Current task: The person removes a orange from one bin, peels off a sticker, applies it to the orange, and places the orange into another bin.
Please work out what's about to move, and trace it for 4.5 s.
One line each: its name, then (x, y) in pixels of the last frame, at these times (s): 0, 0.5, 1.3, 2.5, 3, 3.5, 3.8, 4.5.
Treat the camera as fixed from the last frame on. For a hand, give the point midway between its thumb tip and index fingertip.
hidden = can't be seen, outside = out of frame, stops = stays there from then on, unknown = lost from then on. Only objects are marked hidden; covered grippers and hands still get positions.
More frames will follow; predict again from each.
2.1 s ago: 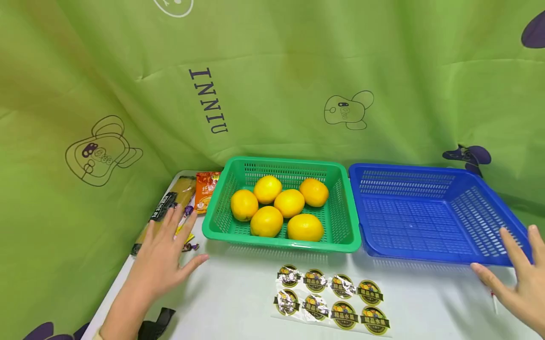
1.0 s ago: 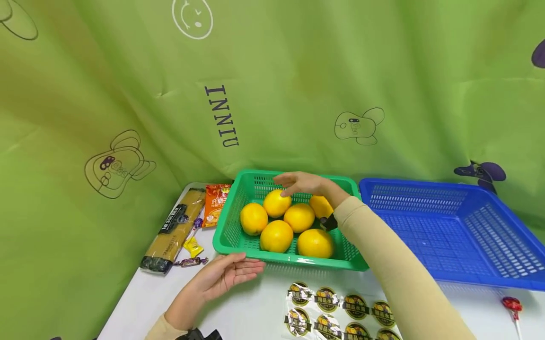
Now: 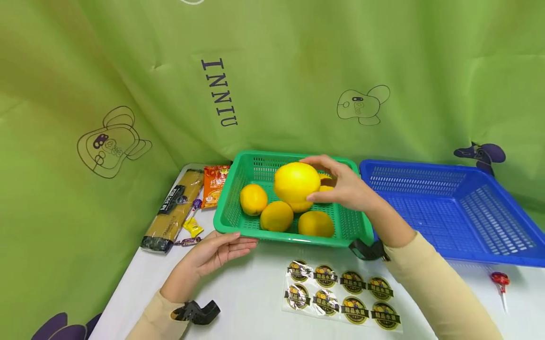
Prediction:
yellow-orange orange: (297, 182) (275, 269) (270, 255) stops
round black and gold sticker: (299, 271) (299, 271) (299, 271) (299, 271) (299, 271) (309, 279) (308, 283) (271, 259)
left hand: (242, 236) (243, 235) (242, 234) (242, 235) (285, 297) (305, 291) (306, 288) (265, 261)
right hand: (302, 182) (280, 267) (278, 256) (283, 257) (311, 279) (311, 282) (312, 283) (276, 262)

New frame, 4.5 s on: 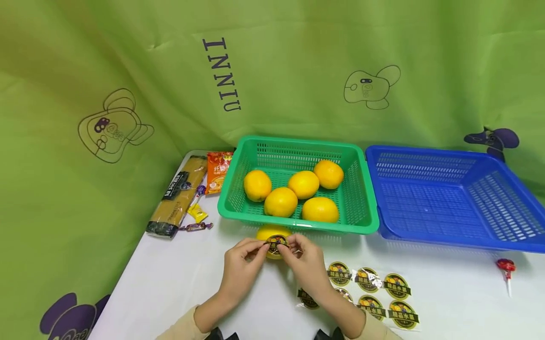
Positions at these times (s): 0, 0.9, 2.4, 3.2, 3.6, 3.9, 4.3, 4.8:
yellow-orange orange: (273, 241) (275, 242) (425, 208) (467, 164) (449, 181) (450, 185) (450, 186) (454, 195)
round black and gold sticker: (276, 245) (276, 243) (440, 205) (478, 158) (458, 176) (457, 179) (459, 182) (458, 201)
left hand: (269, 247) (272, 245) (422, 206) (464, 160) (448, 178) (445, 180) (442, 182) (452, 177)
right hand: (280, 249) (279, 242) (480, 248) (486, 248) (486, 248) (484, 247) (489, 253) (491, 254)

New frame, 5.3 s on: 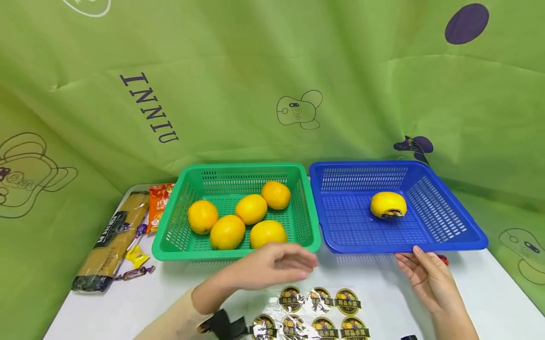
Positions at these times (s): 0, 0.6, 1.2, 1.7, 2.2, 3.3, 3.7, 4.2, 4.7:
yellow-orange orange: (203, 216) (203, 216) (203, 216) (204, 208) (205, 202) (250, 275) stops
left hand: (312, 266) (237, 260) (238, 260) (238, 260) (231, 260) (213, 256) (215, 256) (220, 279) (285, 315)
right hand: (419, 256) (407, 259) (221, 185) (200, 208) (202, 201) (258, 272) (262, 267) (279, 272) (293, 292)

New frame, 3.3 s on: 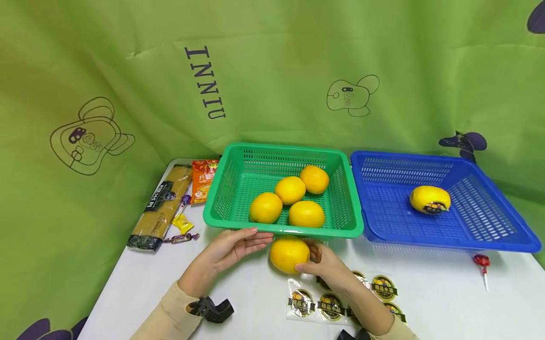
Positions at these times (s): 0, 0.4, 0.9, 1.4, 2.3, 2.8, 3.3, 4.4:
yellow-orange orange: (290, 254) (290, 252) (292, 250) (292, 250) (292, 250) (292, 250) (292, 250) (305, 264)
round black and gold sticker: (327, 281) (327, 281) (327, 281) (328, 277) (316, 279) (294, 253) (291, 252) (308, 269)
left hand: (259, 232) (261, 232) (265, 253) (324, 294) (309, 283) (284, 255) (290, 252) (305, 267)
right hand: (297, 252) (300, 248) (318, 254) (330, 275) (323, 272) (302, 253) (292, 252) (417, 240)

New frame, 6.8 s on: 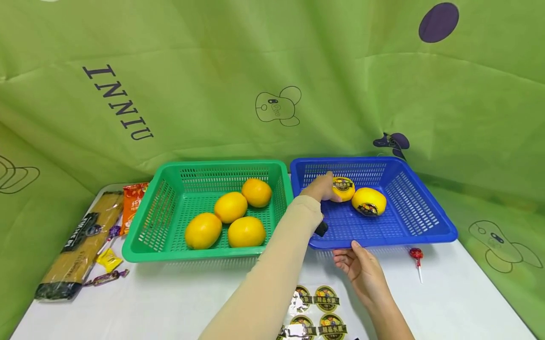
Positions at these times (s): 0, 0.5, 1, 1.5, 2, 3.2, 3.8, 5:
deeper-colored orange: (256, 192) (256, 192) (256, 192) (256, 192) (256, 192) (247, 185) (264, 292) (252, 271)
left hand: (337, 185) (338, 180) (311, 238) (232, 266) (223, 260) stops
right hand: (347, 248) (347, 250) (353, 250) (312, 254) (248, 170) (248, 183) (272, 282) (267, 266)

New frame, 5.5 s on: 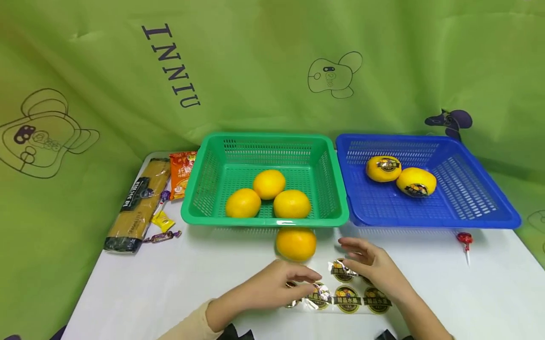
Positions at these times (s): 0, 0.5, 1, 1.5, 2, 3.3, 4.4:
deeper-colored orange: (295, 244) (295, 244) (295, 244) (295, 244) (295, 244) (299, 245) (366, 159)
round black and gold sticker: (344, 270) (343, 273) (340, 278) (314, 267) (298, 246) (300, 245) (369, 158)
left hand: (318, 284) (335, 282) (336, 285) (307, 276) (286, 250) (297, 249) (364, 155)
right hand: (339, 252) (346, 271) (346, 273) (321, 265) (306, 246) (374, 236) (400, 232)

